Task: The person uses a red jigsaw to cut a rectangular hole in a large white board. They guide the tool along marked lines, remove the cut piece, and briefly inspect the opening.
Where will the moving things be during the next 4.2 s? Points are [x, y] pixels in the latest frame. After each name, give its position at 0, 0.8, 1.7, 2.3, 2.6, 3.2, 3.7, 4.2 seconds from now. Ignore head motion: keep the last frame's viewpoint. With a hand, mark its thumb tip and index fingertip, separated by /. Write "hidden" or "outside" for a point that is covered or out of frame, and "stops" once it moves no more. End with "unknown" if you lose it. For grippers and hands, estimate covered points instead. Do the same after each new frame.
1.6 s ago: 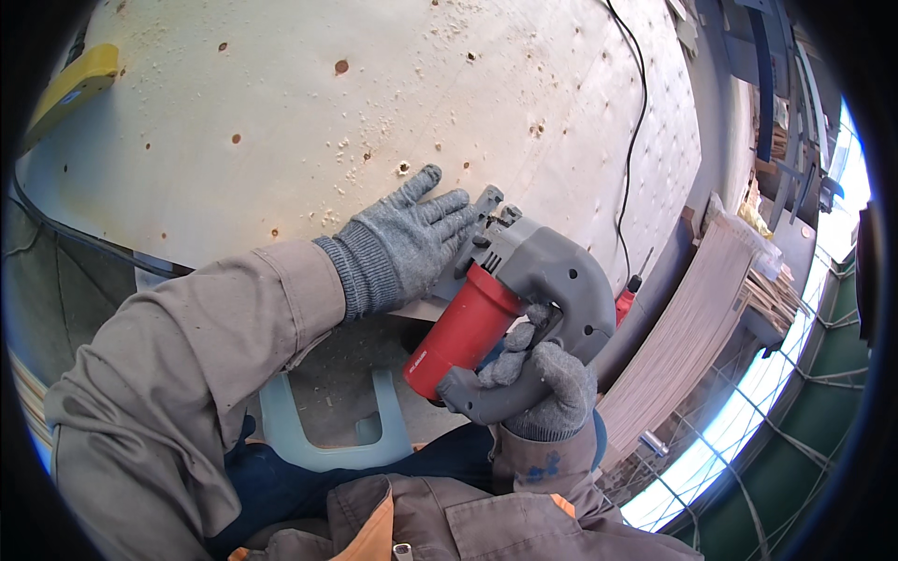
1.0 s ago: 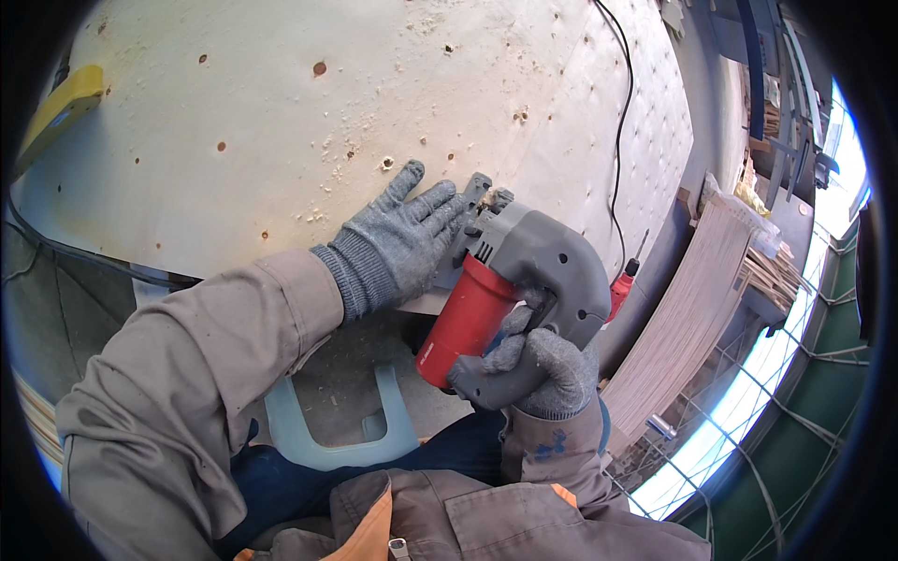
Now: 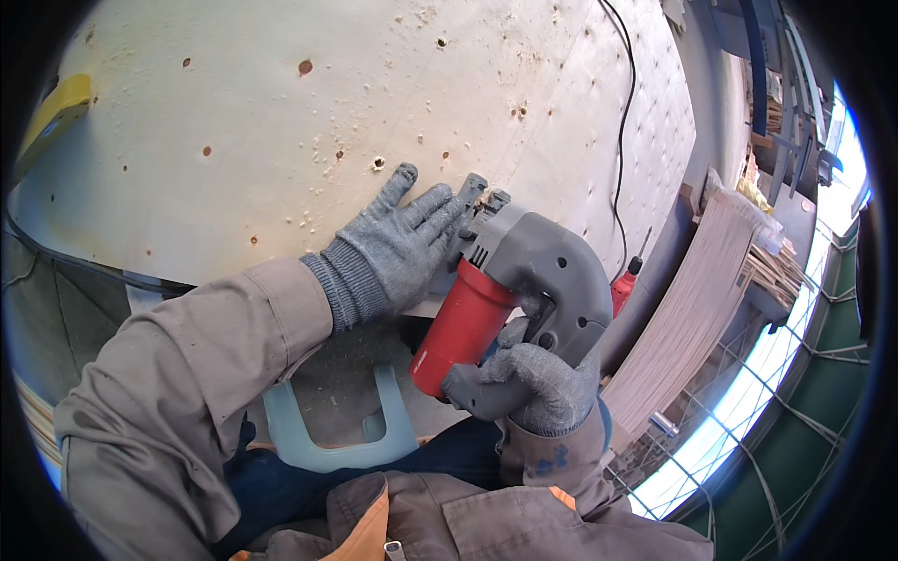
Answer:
red and gray jigsaw: [512, 282] [511, 280] [515, 274] [519, 270] [520, 267] [526, 260] [532, 249] [539, 239]
left hand: [432, 279]/[458, 217] [437, 275]/[457, 214] [439, 263]/[464, 211] [445, 261]/[467, 207] [447, 256]/[467, 205] [454, 245]/[472, 197] [459, 235]/[477, 190] [463, 226]/[484, 180]
right hand: [515, 354]/[519, 307] [516, 350]/[519, 306] [519, 345]/[529, 302] [528, 334]/[537, 294] [531, 335]/[535, 291] [535, 327]/[542, 279] [536, 322]/[545, 277] [547, 303]/[557, 264]

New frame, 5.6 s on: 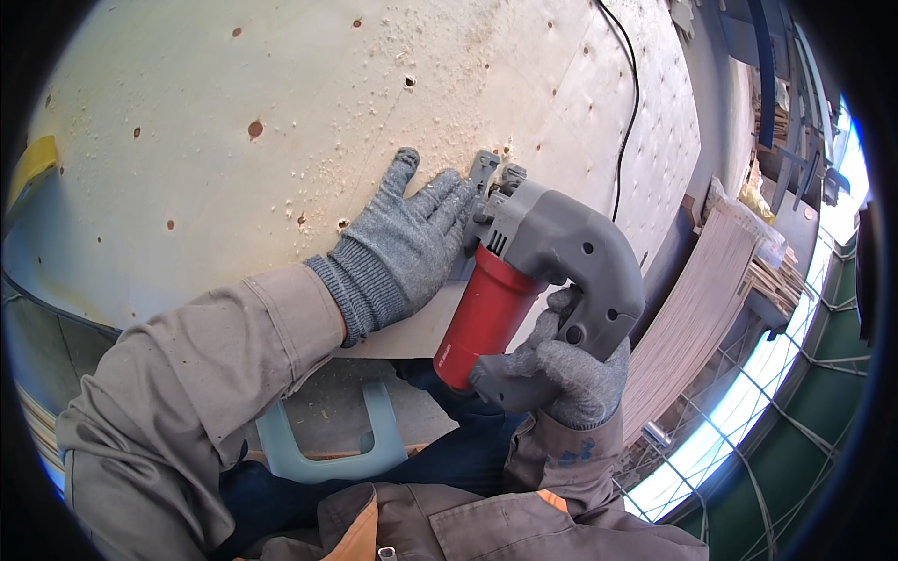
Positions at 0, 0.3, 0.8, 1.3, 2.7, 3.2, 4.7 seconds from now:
red and gray jigsaw: [533, 271] [536, 264] [541, 256] [545, 249] [551, 239] [549, 236] [542, 239]
left hand: [448, 252]/[466, 202] [451, 248]/[468, 198] [454, 242]/[467, 190] [459, 234]/[478, 182] [466, 224]/[492, 170] [462, 223]/[488, 167] [448, 234]/[482, 169]
right hand: [537, 356]/[548, 295] [543, 349]/[554, 288] [549, 339]/[560, 279] [559, 321]/[569, 270] [570, 307]/[568, 253] [567, 305]/[564, 255] [566, 304]/[560, 259]

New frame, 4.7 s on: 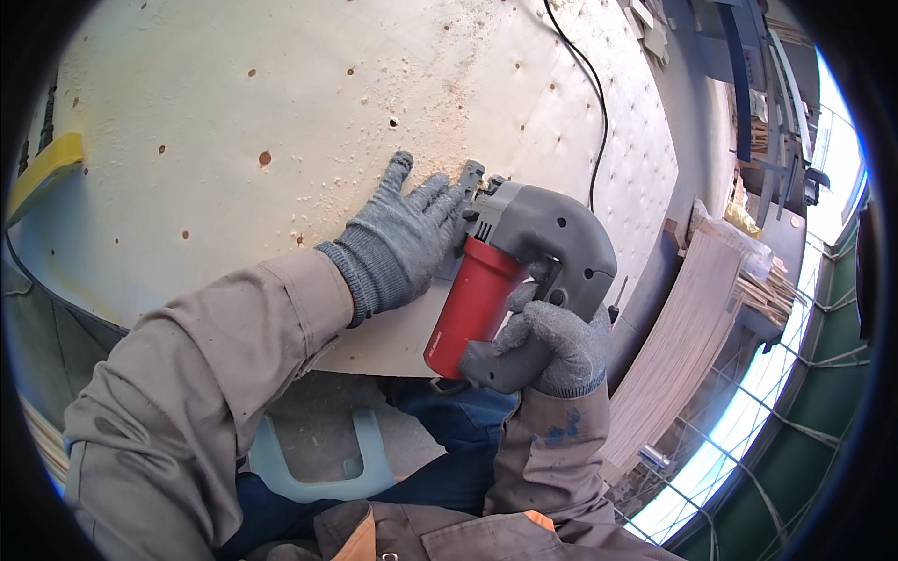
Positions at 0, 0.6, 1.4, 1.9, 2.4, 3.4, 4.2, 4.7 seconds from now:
red and gray jigsaw: [515, 259] [505, 273] [525, 295] [526, 298] [601, 399] [558, 395] [507, 426] [390, 447]
left hand: [431, 260]/[461, 201] [417, 312]/[426, 266] [481, 448]/[473, 419] [467, 441]/[467, 413] [440, 456]/[430, 430] [493, 470]/[505, 411] [478, 517]/[488, 442] [403, 516]/[398, 463]
right hand: [535, 312]/[530, 275] [515, 269]/[514, 246] [509, 252]/[511, 236] [520, 263]/[522, 255] [615, 417]/[620, 389] [559, 416]/[559, 382] [450, 453]/[495, 359] [292, 485]/[382, 371]

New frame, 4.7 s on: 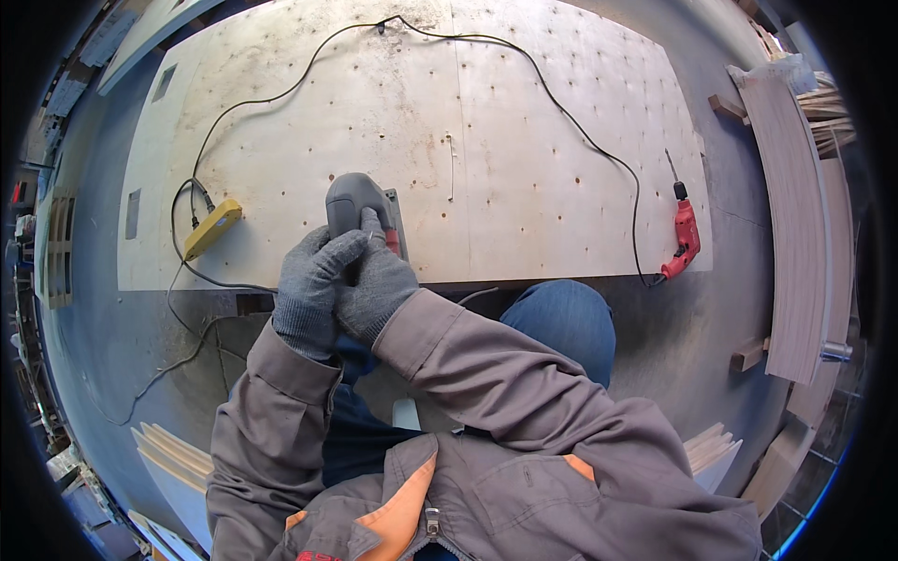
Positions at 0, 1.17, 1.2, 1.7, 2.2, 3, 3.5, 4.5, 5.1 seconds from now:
red and gray jigsaw: [368, 227] [338, 221] [336, 221] [330, 220] [333, 219] [368, 214] [362, 224] [354, 230] [351, 227]
left hand: [354, 236]/[367, 228] [285, 222]/[302, 212] [284, 222]/[301, 212] [272, 221]/[291, 208] [282, 215]/[296, 207] [367, 210]/[372, 210] [344, 219]/[350, 217] [354, 226]/[342, 219] [337, 215]/[329, 208]
right hand: [330, 274]/[373, 210] [289, 273]/[312, 201] [288, 272]/[312, 201] [279, 272]/[301, 202] [290, 265]/[309, 197] [335, 252]/[372, 192] [323, 265]/[357, 207] [355, 254]/[382, 234] [348, 238]/[392, 215]

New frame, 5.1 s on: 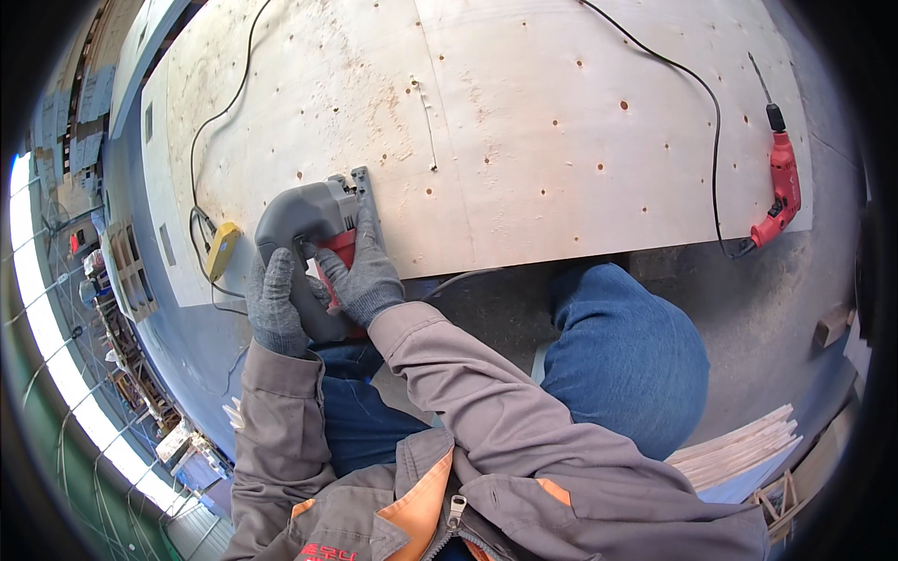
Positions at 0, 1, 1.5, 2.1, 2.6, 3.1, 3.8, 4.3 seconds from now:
red and gray jigsaw: [316, 244] [316, 246] [314, 244] [314, 243] [312, 240] [309, 235] [306, 231] [306, 225]
left hand: [280, 252]/[285, 232] [268, 250]/[280, 233] [266, 250]/[279, 235] [265, 247]/[283, 234] [267, 243]/[283, 230] [261, 239]/[274, 226] [256, 235]/[273, 226] [255, 229]/[274, 219]

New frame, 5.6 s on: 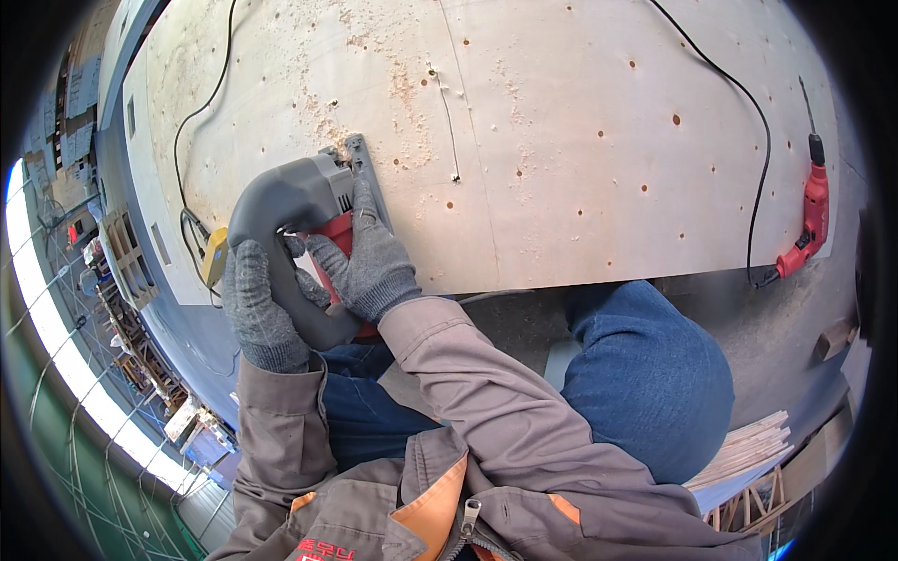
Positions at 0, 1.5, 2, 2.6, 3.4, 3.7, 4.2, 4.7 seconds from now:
red and gray jigsaw: [300, 229] [302, 226] [308, 239] [305, 239] [305, 232] [302, 223] [297, 212] [294, 210]
left hand: [243, 244]/[267, 223] [239, 241]/[263, 215] [248, 261]/[262, 231] [250, 257]/[260, 229] [260, 249]/[272, 215] [254, 234]/[263, 215] [248, 223]/[260, 206] [246, 221]/[258, 204]
right hand: [311, 241]/[376, 172] [313, 238]/[377, 165] [314, 249]/[375, 181] [315, 249]/[373, 182] [315, 244]/[379, 182] [311, 234]/[376, 165] [305, 225]/[373, 158] [304, 224]/[372, 153]

